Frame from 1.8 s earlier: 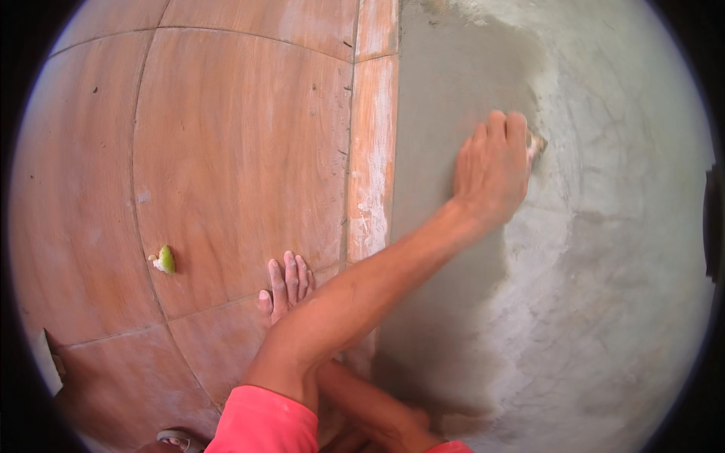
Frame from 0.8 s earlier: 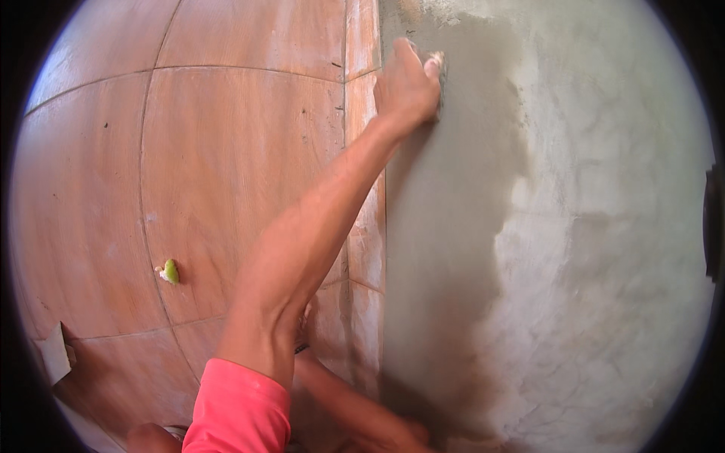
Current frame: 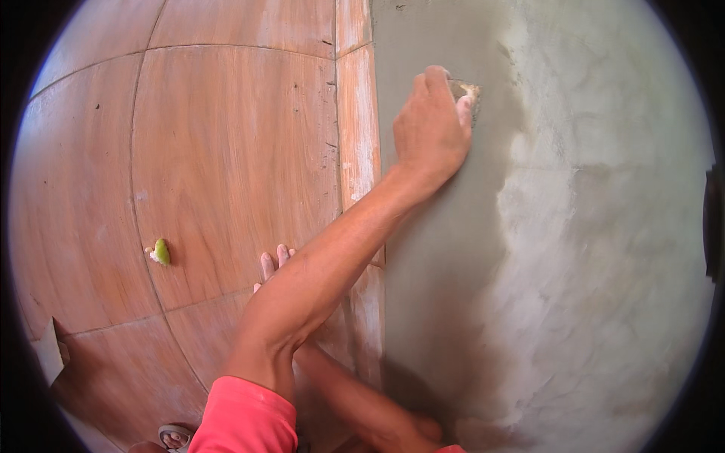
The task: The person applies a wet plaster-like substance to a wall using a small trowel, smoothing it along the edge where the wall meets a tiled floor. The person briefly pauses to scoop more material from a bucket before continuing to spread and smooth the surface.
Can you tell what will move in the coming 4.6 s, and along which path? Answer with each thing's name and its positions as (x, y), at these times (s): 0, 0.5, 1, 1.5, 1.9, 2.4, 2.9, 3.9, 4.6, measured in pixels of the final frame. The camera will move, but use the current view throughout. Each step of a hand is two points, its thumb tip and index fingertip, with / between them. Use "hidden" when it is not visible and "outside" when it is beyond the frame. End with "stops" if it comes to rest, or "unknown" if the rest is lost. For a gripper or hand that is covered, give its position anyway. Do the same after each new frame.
small rectangular plastering trowel: (461, 102) (511, 300) (354, 232) (365, 191) (381, 184) (385, 207) (386, 239) (379, 295) (407, 272)
left hand: (484, 126)/(464, 99) (504, 304)/(502, 277) (346, 200)/(355, 203) (353, 160)/(365, 169) (370, 150)/(381, 157) (380, 177)/(387, 183) (382, 214)/(385, 218) (379, 274)/(381, 274) (410, 272)/(394, 250)
right hand: (262, 288)/(271, 255) (268, 283)/(276, 252) (272, 277)/(283, 248) (270, 344)/(284, 316) (270, 349)/(282, 321) (270, 353)/(284, 326) (272, 340)/(284, 316) stops

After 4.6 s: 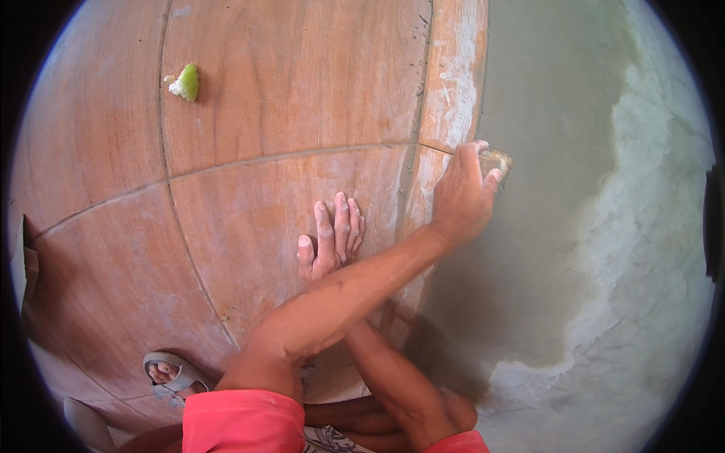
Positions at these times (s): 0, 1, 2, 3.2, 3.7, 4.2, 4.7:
small rectangular plastering trowel: (489, 172) (469, 110) (483, 104) (501, 240) (520, 281) (534, 266) (557, 200)
left hand: (493, 172)/(477, 143) (481, 115)/(452, 92) (497, 117)/(467, 81) (503, 249)/(494, 211) (519, 275)/(517, 239) (533, 262)/(530, 218) (558, 205)/(545, 158)

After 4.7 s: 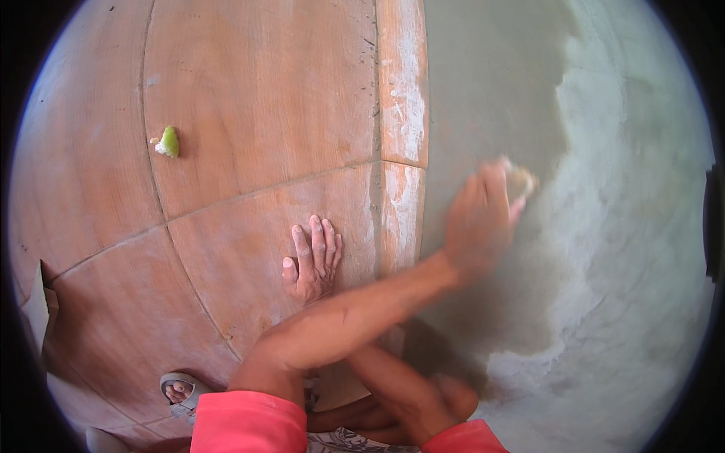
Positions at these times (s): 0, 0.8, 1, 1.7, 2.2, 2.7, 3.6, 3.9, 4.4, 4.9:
small rectangular plastering trowel: (513, 188) (446, 51) (508, 87) (533, 185) (545, 221) (557, 205) (513, 46) (543, 232) (426, 185) (345, 157)
left hand: (516, 193)/(494, 150) (463, 61)/(425, 40) (513, 103)/(483, 66) (531, 173)/(514, 128) (538, 223)/(538, 182) (549, 208)/(545, 163) (519, 35)/outside (539, 232)/(539, 181) (439, 175)/(401, 127) (359, 142)/(311, 115)
right hand: (287, 259)/(298, 225) (284, 264)/(289, 232) (284, 265)/(291, 231) (287, 262)/(300, 227) (290, 260)/(302, 226) (286, 262)/(297, 227) (262, 259)/(276, 225) (275, 257)/(284, 226) (286, 253)/(296, 220) (439, 164)/(435, 137)

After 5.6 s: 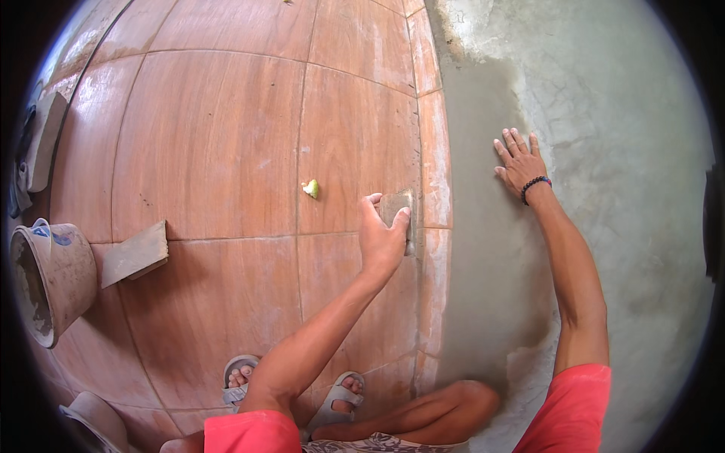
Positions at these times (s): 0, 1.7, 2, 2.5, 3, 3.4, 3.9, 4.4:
small rectangular plastering trowel: (397, 219) (505, 146) (504, 154) (505, 158) (500, 150) (509, 194) (509, 178) (502, 166)
left hand: (404, 210)/(379, 198) (506, 139)/(502, 133) (503, 142)/(502, 132) (501, 144)/(499, 135) (496, 137)/(493, 128) (510, 185)/(510, 172) (508, 168)/(507, 154) (501, 159)/(502, 146)
right hand: (499, 167)/(498, 141) (675, 342)/(692, 320) stops

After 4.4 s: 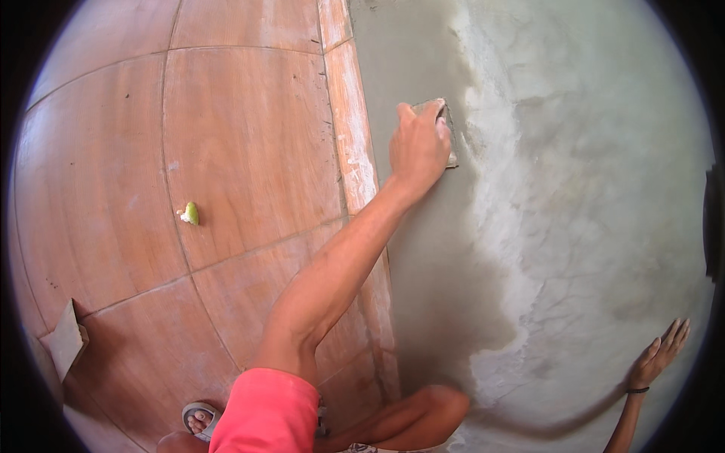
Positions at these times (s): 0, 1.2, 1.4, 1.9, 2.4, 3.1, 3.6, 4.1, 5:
small rectangular plastering trowel: (441, 133) (470, 187) (438, 121) (436, 111) (449, 111) (439, 108) (444, 105) (446, 107) (476, 101)
left hand: (439, 123)/(439, 105) (472, 186)/(475, 165) (432, 111)/(427, 96) (428, 95)/(422, 83) (441, 97)/(438, 82) (433, 93)/(431, 77) (437, 88)/(437, 72) (444, 95)/(444, 80) (472, 92)/(473, 74)

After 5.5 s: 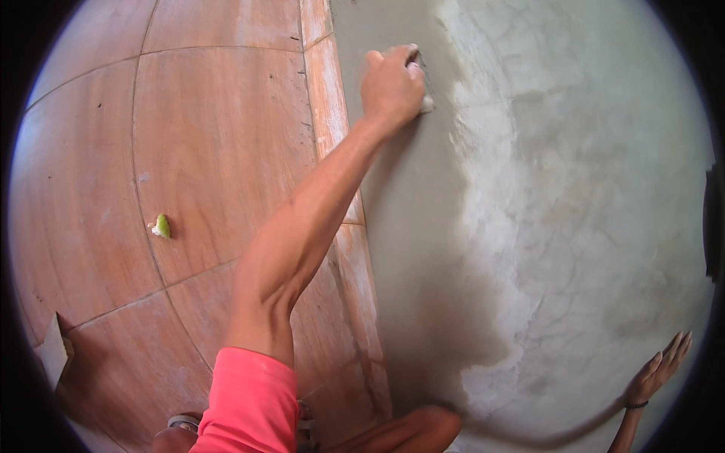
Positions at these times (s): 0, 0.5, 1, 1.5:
small rectangular plastering trowel: (419, 82) (408, 106) (412, 143) (414, 207)
left hand: (413, 67)/(413, 50) (398, 94)/(396, 74) (406, 131)/(404, 107) (413, 200)/(414, 172)

